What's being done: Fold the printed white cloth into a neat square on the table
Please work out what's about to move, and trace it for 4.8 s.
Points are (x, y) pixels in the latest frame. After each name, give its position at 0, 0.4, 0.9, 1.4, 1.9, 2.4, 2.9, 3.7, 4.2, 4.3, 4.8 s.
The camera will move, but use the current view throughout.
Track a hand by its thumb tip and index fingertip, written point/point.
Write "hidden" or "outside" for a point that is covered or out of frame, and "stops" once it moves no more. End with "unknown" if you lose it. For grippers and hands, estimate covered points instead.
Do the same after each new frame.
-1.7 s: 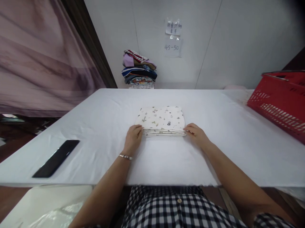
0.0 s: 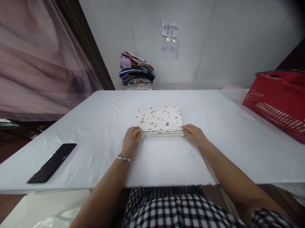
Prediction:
left hand: (140, 132)/(143, 130) (141, 132)/(143, 130) (163, 130)/(163, 125) (178, 125)/(177, 127) (180, 126)/(181, 124) (181, 129)/(184, 125) (178, 124)/(179, 121) (180, 127)/(181, 128) (180, 130)/(181, 129) (180, 130)/(181, 128) (164, 129)/(167, 129)

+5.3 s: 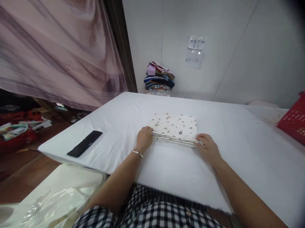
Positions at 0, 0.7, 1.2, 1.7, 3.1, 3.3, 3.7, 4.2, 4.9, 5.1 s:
printed white cloth: (174, 129) (173, 129) (173, 129) (173, 129) (173, 131) (171, 131) (171, 130) (172, 129) (170, 142) (170, 142)
left hand: (148, 135)/(153, 131) (150, 135)/(154, 132) (146, 137)/(153, 132) (150, 138)/(148, 132) (144, 138)/(145, 135) (144, 136)/(145, 134) (143, 136)/(144, 134) (155, 125)/(151, 127) (155, 142)/(155, 131) (153, 143)/(154, 133)

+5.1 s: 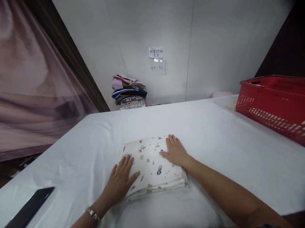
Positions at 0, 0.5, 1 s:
left hand: (134, 173)/(133, 158) (135, 171)/(132, 157) (122, 171)/(121, 172)
right hand: (160, 151)/(166, 137) (181, 137)/(180, 135) (185, 161)/(182, 167)

